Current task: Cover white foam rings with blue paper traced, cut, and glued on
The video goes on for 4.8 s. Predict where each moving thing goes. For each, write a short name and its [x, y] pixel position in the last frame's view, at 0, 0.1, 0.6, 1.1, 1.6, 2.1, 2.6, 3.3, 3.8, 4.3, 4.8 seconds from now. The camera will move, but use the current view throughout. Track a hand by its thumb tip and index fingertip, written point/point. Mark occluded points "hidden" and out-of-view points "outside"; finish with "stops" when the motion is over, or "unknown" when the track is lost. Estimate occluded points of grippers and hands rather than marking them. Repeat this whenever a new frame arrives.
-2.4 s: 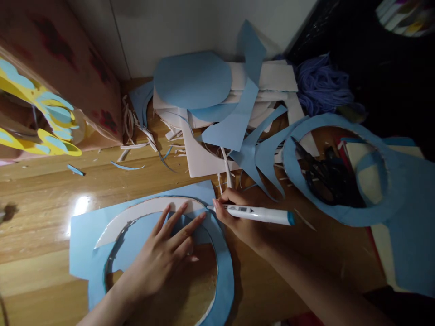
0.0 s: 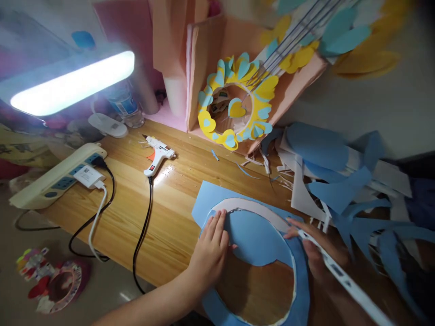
white marker with blue end: hidden [314, 237] [226, 184] [229, 181] [266, 207] [262, 210] [279, 208] [296, 214] [311, 222] [293, 249] [289, 251]
left hand: [234, 244]/[229, 239] [234, 244]/[229, 238] [234, 244]/[228, 238] [233, 244]/[228, 237] [233, 244]/[228, 239] [230, 241]/[231, 232] stops

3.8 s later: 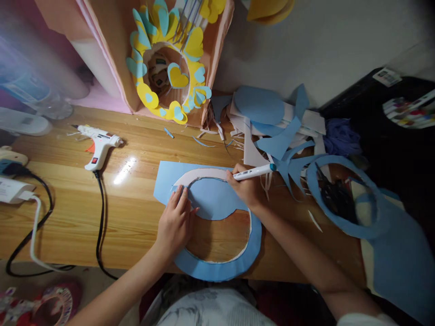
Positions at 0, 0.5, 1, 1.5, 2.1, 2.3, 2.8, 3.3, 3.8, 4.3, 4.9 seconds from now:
white marker with blue end: [253, 172] [243, 198] [241, 201] [247, 205] [251, 209] [253, 211] [253, 216] [257, 216] [230, 201] [231, 201] [242, 204]
right hand: [228, 172]/[237, 182] [218, 187]/[223, 184] [220, 186]/[223, 186] [226, 186]/[230, 188] [232, 188]/[236, 192] [233, 189]/[238, 193] [236, 192]/[241, 196] [237, 190]/[242, 194] [206, 186]/[213, 185] [211, 183]/[216, 185] [223, 185]/[227, 187]

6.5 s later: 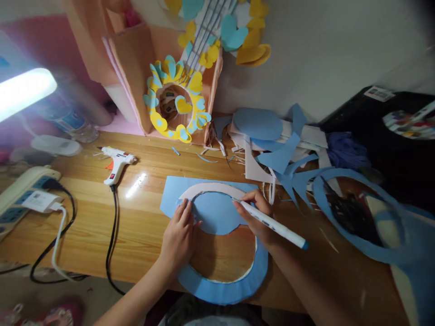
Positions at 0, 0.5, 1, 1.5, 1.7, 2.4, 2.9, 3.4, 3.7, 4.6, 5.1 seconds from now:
white marker with blue end: [272, 224] [222, 202] [220, 204] [222, 203] [230, 200] [218, 202] [252, 197] [267, 211] [262, 217] [285, 227] [341, 246]
white foam ring partly covered in blue paper: [221, 240] [222, 241] [223, 243] [222, 241] [221, 240] [221, 238] [219, 239] [218, 239] [217, 239] [216, 238] [261, 229]
left hand: [197, 220]/[198, 214] [198, 221]/[195, 217] [197, 222]/[196, 216] [198, 221]/[195, 217] [198, 221]/[196, 218] [197, 221]/[196, 218] [197, 221]/[197, 215] [197, 220]/[197, 212] [197, 221]/[198, 213] [197, 221]/[197, 220] [155, 239]/[163, 240]
right hand: [234, 203]/[241, 204] [201, 203]/[199, 200] [199, 204]/[197, 201] [202, 202]/[200, 200] [205, 199]/[205, 197] [200, 204]/[198, 201] [222, 192]/[222, 189] [242, 205]/[244, 204] [243, 206]/[243, 206] [274, 206]/[271, 197] [320, 231]/[339, 228]

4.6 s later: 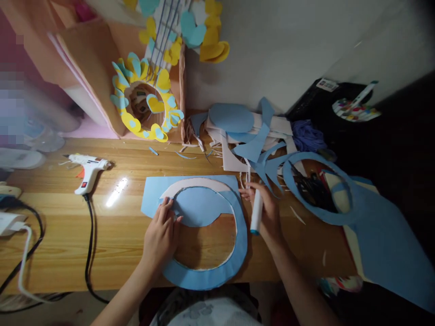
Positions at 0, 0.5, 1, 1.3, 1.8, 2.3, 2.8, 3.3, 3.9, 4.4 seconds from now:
white marker with blue end: [257, 210] [301, 219] [311, 198] [183, 188] [179, 181] [179, 183] [187, 180] [192, 180] [244, 212] [239, 219]
white foam ring partly covered in blue paper: [203, 232] [243, 216] [286, 187] [283, 186] stops
blue paper sheet with scalloped edge: [192, 202] [192, 202] [195, 200] [192, 204] [192, 204] [192, 203] [192, 203] [192, 203] [190, 196] [184, 212]
left hand: [179, 219]/[180, 218] [131, 241]/[142, 241] [181, 237]/[182, 236] [175, 236]/[178, 235] [175, 232]/[177, 231] [175, 232]/[178, 231] [176, 231]/[179, 225] [175, 231]/[179, 221] [216, 229]/[211, 228] [216, 238]/[215, 227]
right hand: [247, 193]/[244, 185] [285, 208]/[299, 204] [293, 185]/[297, 177] [163, 194]/[160, 191] [157, 193]/[168, 195] [158, 194]/[170, 195] [166, 193]/[177, 194] [169, 191]/[182, 192] [224, 198]/[226, 196] [218, 206]/[221, 203]

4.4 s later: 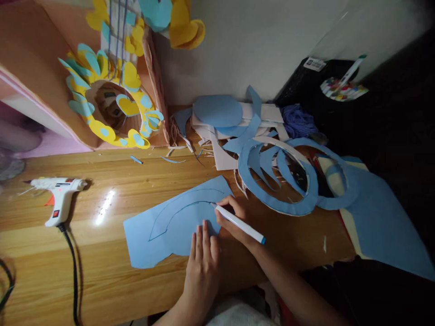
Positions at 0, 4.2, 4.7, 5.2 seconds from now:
white marker with blue end: [239, 224] hidden [340, 175] [340, 175]
blue paper sheet with scalloped edge: [180, 224] [197, 192] [152, 181] [182, 200]
left hand: [218, 248]/[215, 235] [162, 179]/[165, 182] [126, 199]/[132, 194] [186, 227]/[170, 210]

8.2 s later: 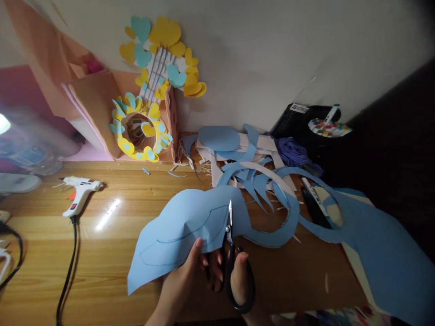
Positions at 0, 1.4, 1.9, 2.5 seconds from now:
blue paper sheet with scalloped edge: [187, 234] [177, 234] [180, 217] [171, 234]
black scissors: [230, 254] [226, 260] [224, 272] [228, 300]
left hand: [198, 240]/[201, 258] [187, 243]/[186, 273] [168, 226]/[168, 223] [165, 235]/[165, 228]
right hand: [246, 253]/[216, 263] [238, 253]/[211, 276] [241, 275]/[214, 291] [234, 261]/outside

